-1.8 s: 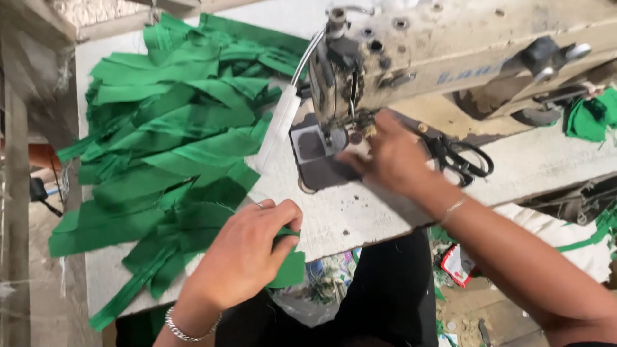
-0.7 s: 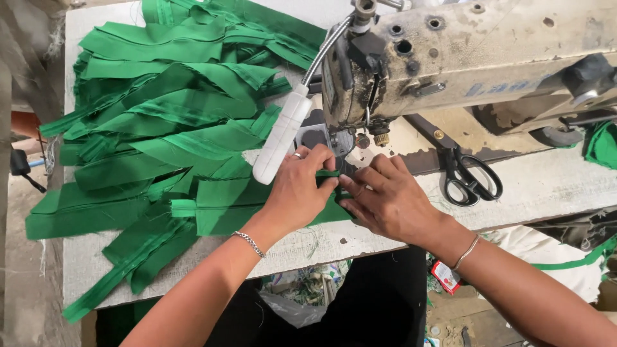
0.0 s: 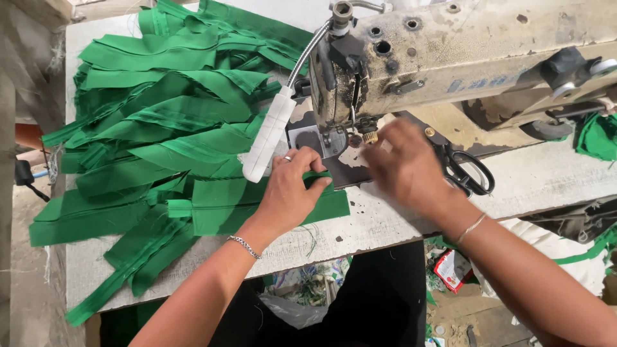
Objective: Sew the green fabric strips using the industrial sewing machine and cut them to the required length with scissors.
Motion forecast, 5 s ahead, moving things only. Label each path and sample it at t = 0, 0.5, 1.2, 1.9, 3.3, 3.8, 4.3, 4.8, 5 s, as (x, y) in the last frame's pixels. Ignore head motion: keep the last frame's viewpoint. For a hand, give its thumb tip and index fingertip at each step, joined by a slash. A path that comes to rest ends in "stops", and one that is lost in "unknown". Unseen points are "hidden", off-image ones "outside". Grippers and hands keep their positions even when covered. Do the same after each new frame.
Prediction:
green fabric zipper strip: (253, 203) (249, 203) (253, 192) (247, 192) (248, 176) (245, 163) (233, 161) (233, 169) (233, 168)
left hand: (327, 183)/(314, 174) (326, 176)/(325, 160) (328, 161)/(323, 152) (328, 189)/(329, 177) (321, 181)/(325, 161) (320, 171)/(325, 148) (317, 161)/(324, 143) (316, 170)/(324, 155) (316, 173)/(324, 158)
right hand: (368, 156)/(369, 158) (334, 210)/(334, 198) (334, 195)/(331, 183) (336, 196)/(330, 181) (342, 179)/(338, 162) (519, 127)/(546, 107) (514, 144)/(545, 122) (528, 137)/(520, 135) (529, 136)/(521, 134)

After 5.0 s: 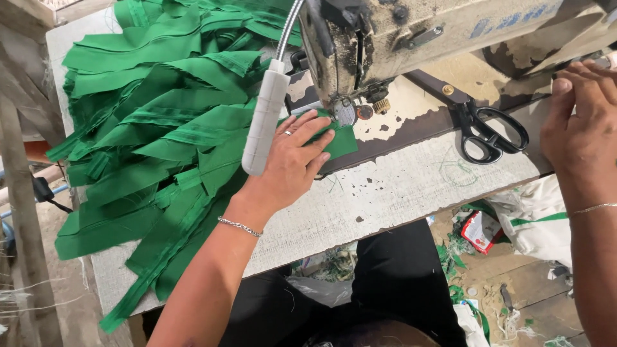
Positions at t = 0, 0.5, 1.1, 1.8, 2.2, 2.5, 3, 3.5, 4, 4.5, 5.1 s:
green fabric zipper strip: (238, 159) (253, 155) (253, 155) (248, 153) (247, 156) (246, 158) (243, 157) (242, 159) (242, 160) (244, 164) (247, 165)
left hand: (326, 153)/(332, 135) (329, 158)/(331, 137) (331, 137)/(334, 125) (324, 134)/(326, 127) (335, 135)/(332, 126) (335, 131)/(334, 124) (327, 127)/(332, 125) (319, 125)/(321, 117) (327, 132)/(324, 124) (332, 140)/(332, 143) (333, 142)/(333, 143)
right hand: (567, 77)/(557, 77) (474, 121)/(479, 110) (345, 126)/(345, 128) (334, 128)/(342, 131) (338, 128)/(347, 135) (338, 124)/(349, 134) (343, 117)/(352, 133) (335, 130)/(336, 126) (339, 130)/(341, 127) (350, 162)/(349, 157) (349, 160)/(340, 143)

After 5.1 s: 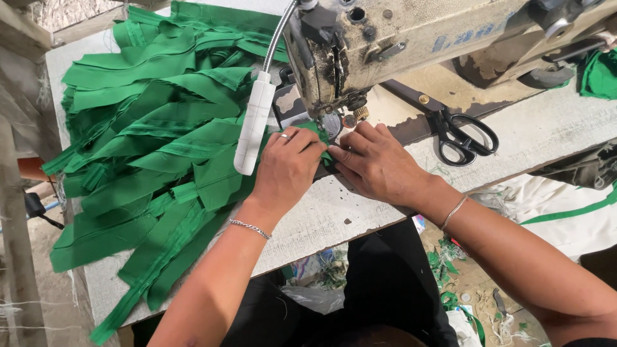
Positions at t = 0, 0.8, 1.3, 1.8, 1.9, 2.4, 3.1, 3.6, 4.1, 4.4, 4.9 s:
green fabric zipper strip: (241, 172) (243, 171) (242, 161) (242, 161) (241, 158) (241, 158) (238, 154) (237, 152) (230, 151) (207, 197) (184, 289)
black tailor scissors: (439, 117) (439, 117) (439, 117) (439, 117) (439, 117) (439, 117) (439, 117) (439, 117) (439, 117) (437, 117) (451, 201)
left hand: (322, 149)/(322, 150) (329, 184)/(325, 156) (323, 177)/(318, 146) (325, 178)/(320, 144) (324, 178)/(320, 144) (324, 163)/(322, 136) (325, 169)/(325, 146) (323, 163)/(323, 144) (319, 149)/(312, 120) (315, 174)/(287, 135) (268, 283)/(248, 246)
right hand: (337, 164)/(328, 149) (331, 184)/(333, 153) (328, 182)/(326, 143) (332, 187)/(332, 146) (332, 186)/(333, 145) (333, 160)/(329, 136) (347, 144)/(334, 145) unknown

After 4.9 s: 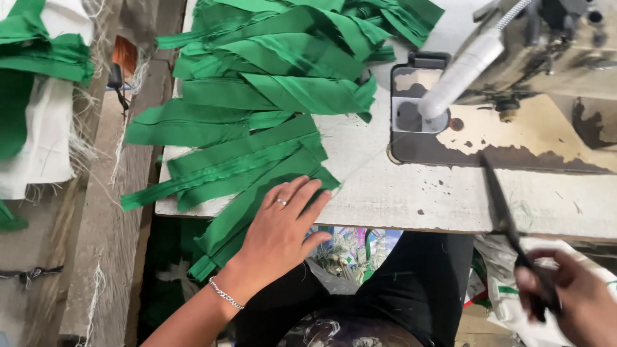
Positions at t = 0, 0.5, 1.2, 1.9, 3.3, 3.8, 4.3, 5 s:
green fabric zipper strip: (255, 207) (256, 200) (265, 199) (314, 183) (333, 213) (346, 204) (360, 195) (394, 182)
black tailor scissors: (513, 236) (392, 261) (394, 266) (470, 275) (566, 168) stops
left hand: (330, 234)/(328, 193) (328, 231)/(332, 194) (331, 230)/(334, 194) (361, 237)/(377, 239) (406, 258)/(408, 253) (320, 293)/(335, 266) (305, 230)/(312, 224) (308, 271)/(308, 257)
right hand: (518, 273)/(524, 259) (405, 300)/(404, 302) (398, 303)/(403, 302) (479, 314)/(493, 313) (419, 271)/(420, 240) unknown

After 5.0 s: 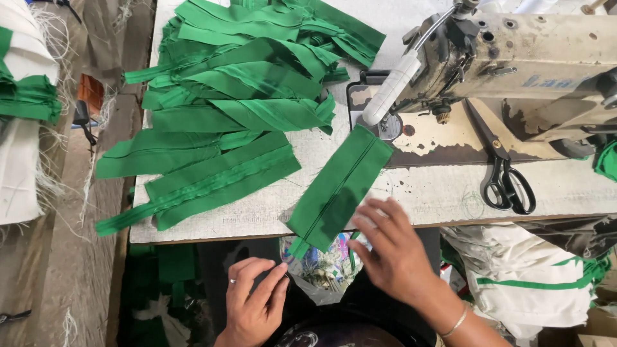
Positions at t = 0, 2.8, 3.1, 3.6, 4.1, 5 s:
green fabric zipper strip: (339, 189) (339, 189) (339, 189) (339, 189) (348, 186) (346, 171)
right hand: (346, 242)/(352, 221) (318, 208)/(312, 202) unknown

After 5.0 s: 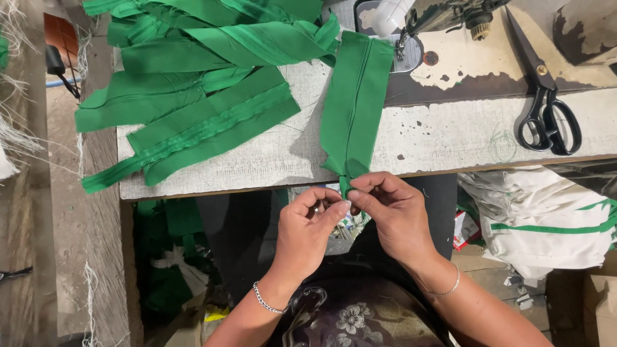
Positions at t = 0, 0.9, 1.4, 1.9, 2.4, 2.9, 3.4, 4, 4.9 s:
green fabric zipper strip: (355, 108) (351, 120) (349, 119) (351, 117) (353, 118) stops
left hand: (343, 206)/(341, 204) (347, 214)/(348, 214) (343, 212)/(343, 212) (337, 216)/(332, 208) (331, 207)/(333, 206) (334, 209)/(330, 213) (336, 215)/(333, 207) (335, 214)/(322, 204) (340, 212)/(326, 200)
right hand: (352, 194)/(355, 184) (360, 211)/(361, 208) (351, 203)/(348, 203) (349, 200)/(352, 203) (351, 198)/(354, 203) (347, 201)/(351, 206) (345, 201)/(345, 205) (344, 200)/(340, 203) (347, 198)/(348, 204)

